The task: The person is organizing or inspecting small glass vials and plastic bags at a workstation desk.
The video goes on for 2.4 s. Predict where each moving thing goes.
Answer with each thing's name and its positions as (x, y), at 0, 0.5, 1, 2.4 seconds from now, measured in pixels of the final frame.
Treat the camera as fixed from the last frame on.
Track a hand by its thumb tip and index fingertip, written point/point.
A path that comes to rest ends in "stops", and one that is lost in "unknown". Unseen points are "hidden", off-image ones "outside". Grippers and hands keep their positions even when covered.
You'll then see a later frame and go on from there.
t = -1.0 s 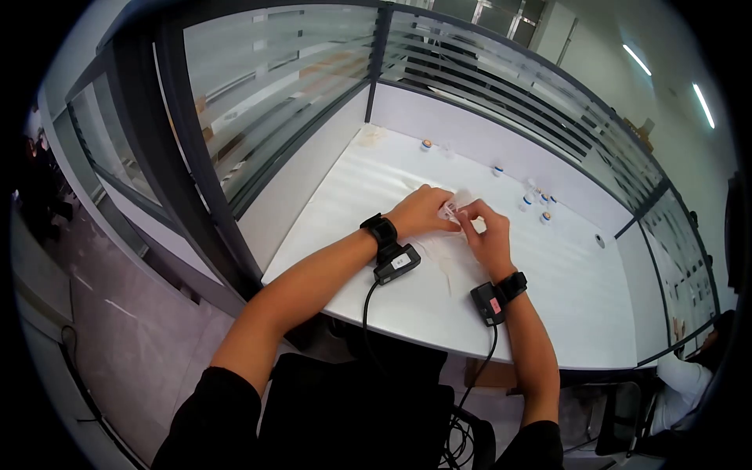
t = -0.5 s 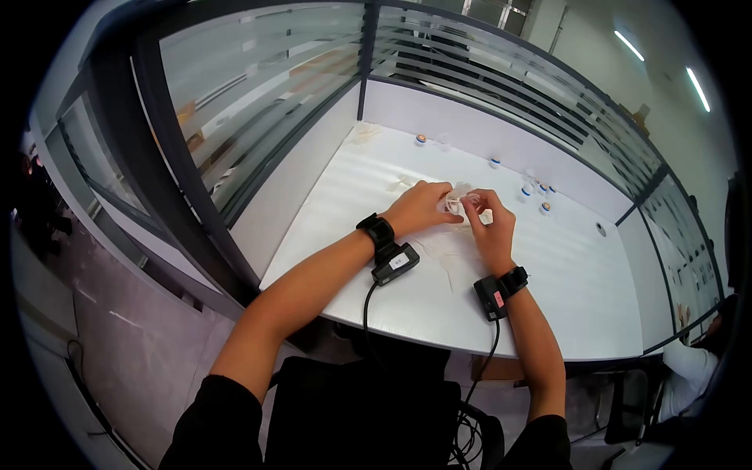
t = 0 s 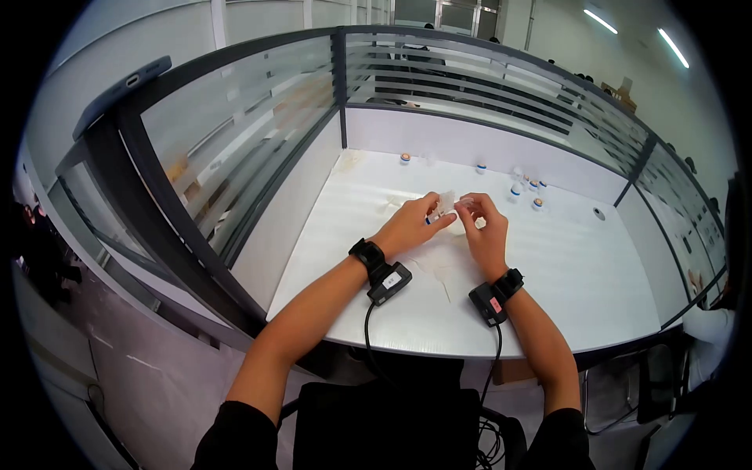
left hand: (454, 218)/(438, 212) (453, 225)/(444, 209) (452, 231)/(438, 217) (452, 233)/(442, 215)
right hand: (459, 206)/(464, 199) (457, 208)/(458, 206) (455, 209)/(456, 210) (456, 209)/(448, 222)

